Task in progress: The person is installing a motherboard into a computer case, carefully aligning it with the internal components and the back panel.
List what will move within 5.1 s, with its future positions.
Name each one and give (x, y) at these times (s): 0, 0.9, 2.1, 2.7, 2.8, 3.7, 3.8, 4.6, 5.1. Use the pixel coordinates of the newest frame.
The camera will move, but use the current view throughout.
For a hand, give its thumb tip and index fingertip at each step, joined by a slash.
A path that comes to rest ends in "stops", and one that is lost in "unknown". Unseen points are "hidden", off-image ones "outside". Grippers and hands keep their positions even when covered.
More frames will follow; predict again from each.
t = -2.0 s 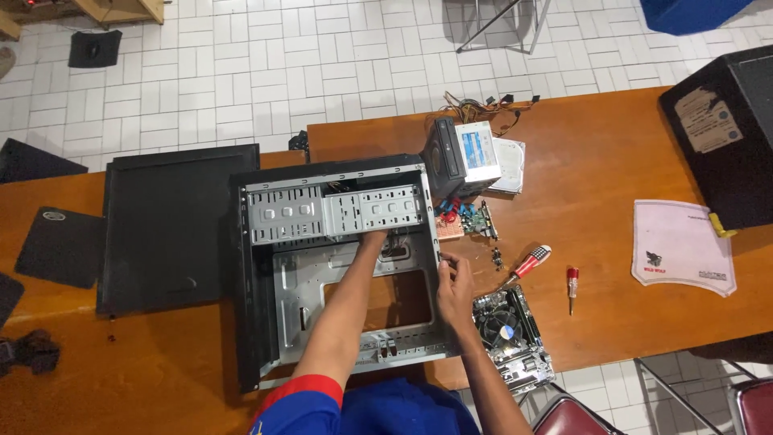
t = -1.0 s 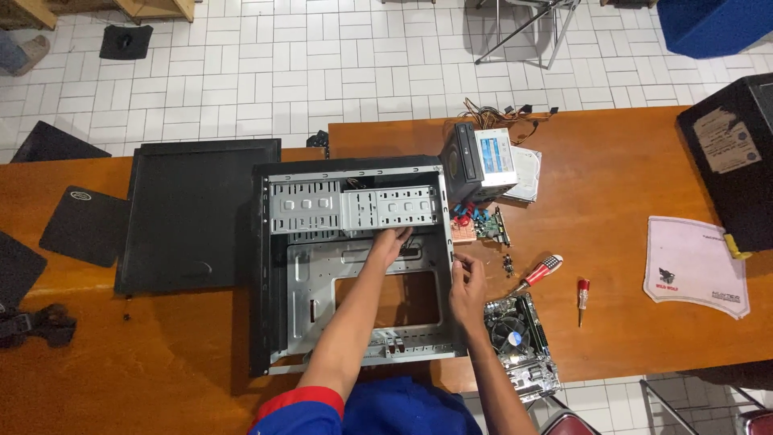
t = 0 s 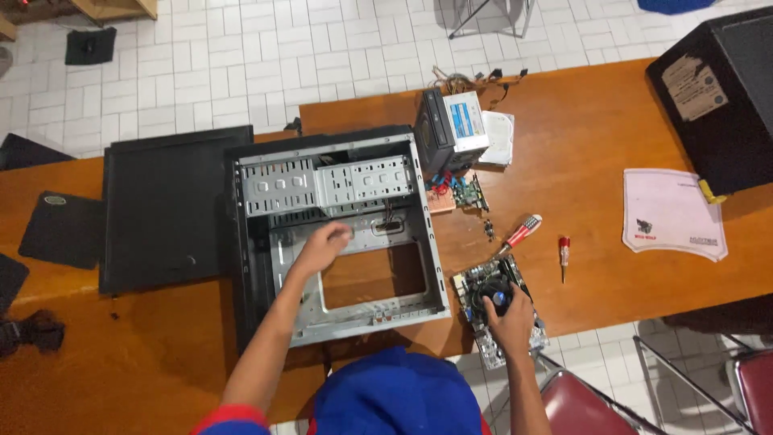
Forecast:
black motherboard with CPU fan: (499, 311) (497, 317) (528, 304) (370, 264) (363, 259) (343, 256) (340, 258) (320, 263) (324, 243)
left hand: (349, 234)/(350, 228) (461, 376)/(465, 369) (455, 353)/(454, 301) (374, 275)/(333, 269) (368, 279)/(331, 266) (356, 279)/(323, 266) (351, 272)/(316, 269) (328, 269)/(295, 281) (317, 261)/(288, 277)
right hand: (486, 298)/(512, 284) (496, 299)/(515, 305) (554, 292)/(549, 277) (383, 254)/(403, 211) (373, 259)/(394, 212) (343, 261)/(360, 214) (336, 263)/(354, 216) (319, 261)/(343, 212) (389, 237)/(402, 237)

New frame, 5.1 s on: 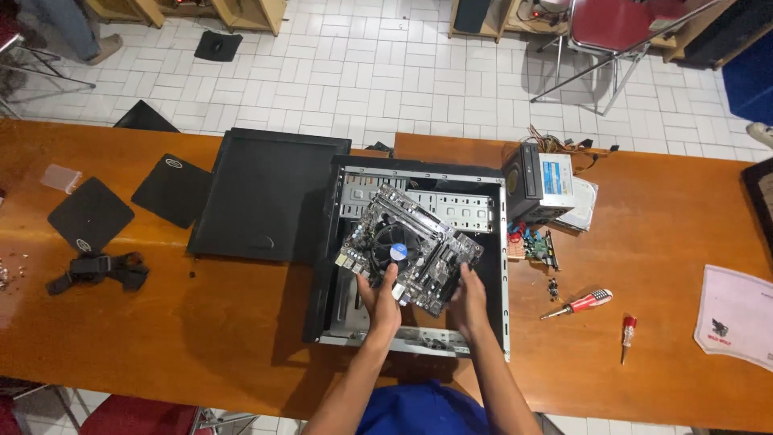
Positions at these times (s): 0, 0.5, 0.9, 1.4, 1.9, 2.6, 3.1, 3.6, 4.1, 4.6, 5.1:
black motherboard with CPU fan: (408, 250) (429, 243) (415, 268) (412, 280) (411, 294) (412, 300) stops
left hand: (395, 266)/(357, 274) (395, 290)/(389, 281) (398, 265)/(364, 248) (395, 274)/(367, 269) (393, 290)/(363, 276) (389, 293)/(365, 290) (395, 289)/(364, 281) (387, 278)/(364, 285) (389, 285)/(364, 290) (386, 289)/(364, 295) (395, 272)/(383, 263)
right hand: (464, 262)/(471, 267) (479, 245)/(476, 246) (463, 251)/(461, 251) (446, 268)/(464, 265) (447, 287)/(466, 277) (450, 294)/(461, 284) (448, 292)/(460, 284) (449, 294)/(462, 285) (448, 295)/(462, 281) (449, 296)/(462, 281) (449, 288)/(462, 281)

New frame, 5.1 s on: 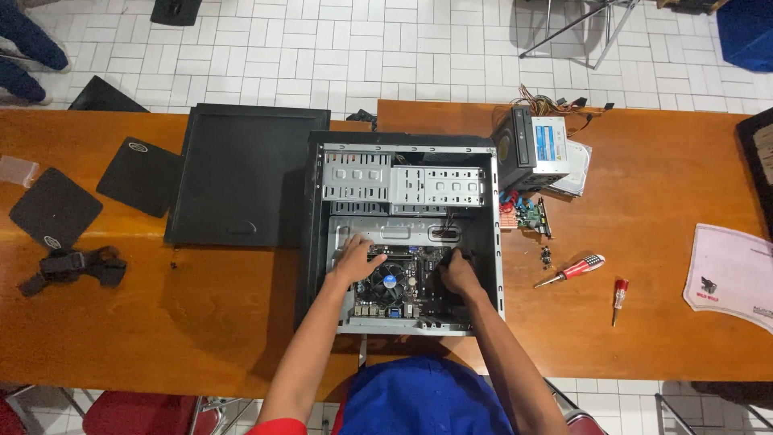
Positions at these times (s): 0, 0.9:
left hand: (386, 253)/(374, 244) (385, 257)/(358, 240)

